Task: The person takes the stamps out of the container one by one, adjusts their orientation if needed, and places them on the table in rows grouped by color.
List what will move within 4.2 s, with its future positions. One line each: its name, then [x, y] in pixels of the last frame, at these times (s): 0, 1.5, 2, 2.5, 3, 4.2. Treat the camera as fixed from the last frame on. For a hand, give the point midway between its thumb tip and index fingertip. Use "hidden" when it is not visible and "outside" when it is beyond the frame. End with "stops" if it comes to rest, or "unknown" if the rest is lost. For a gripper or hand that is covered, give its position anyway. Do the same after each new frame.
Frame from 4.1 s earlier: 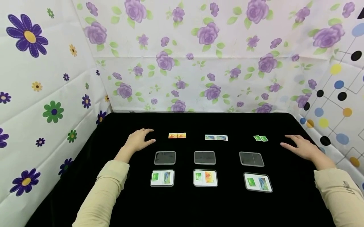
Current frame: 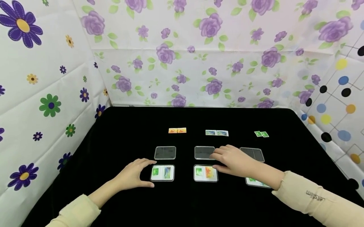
right hand: [208, 161] [176, 171] [168, 171] [165, 170] [156, 172] [154, 171]

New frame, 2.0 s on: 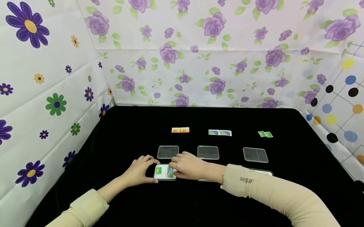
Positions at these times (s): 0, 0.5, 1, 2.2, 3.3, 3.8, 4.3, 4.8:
right hand: [171, 170] [168, 169] [159, 171] [156, 170] [156, 169] [156, 168] [157, 166] [160, 164]

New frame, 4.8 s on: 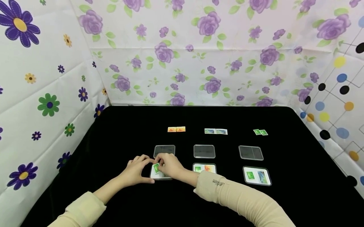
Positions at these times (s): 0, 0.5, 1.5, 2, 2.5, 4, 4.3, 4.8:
small green stamp: [157, 168] [163, 165] [182, 165] [195, 162] [207, 155] [242, 137] [244, 134] [247, 132]
right hand: [156, 164] [163, 162] [180, 161] [192, 159] [204, 153] [239, 135] [241, 132] [244, 130]

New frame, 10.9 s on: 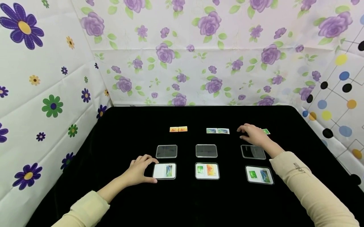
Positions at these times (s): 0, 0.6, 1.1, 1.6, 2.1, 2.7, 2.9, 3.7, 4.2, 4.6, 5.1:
right hand: [236, 134] [226, 139] [216, 145] [211, 148] [203, 151] [190, 158] [186, 159] [174, 166] [169, 168] [166, 167] [164, 169]

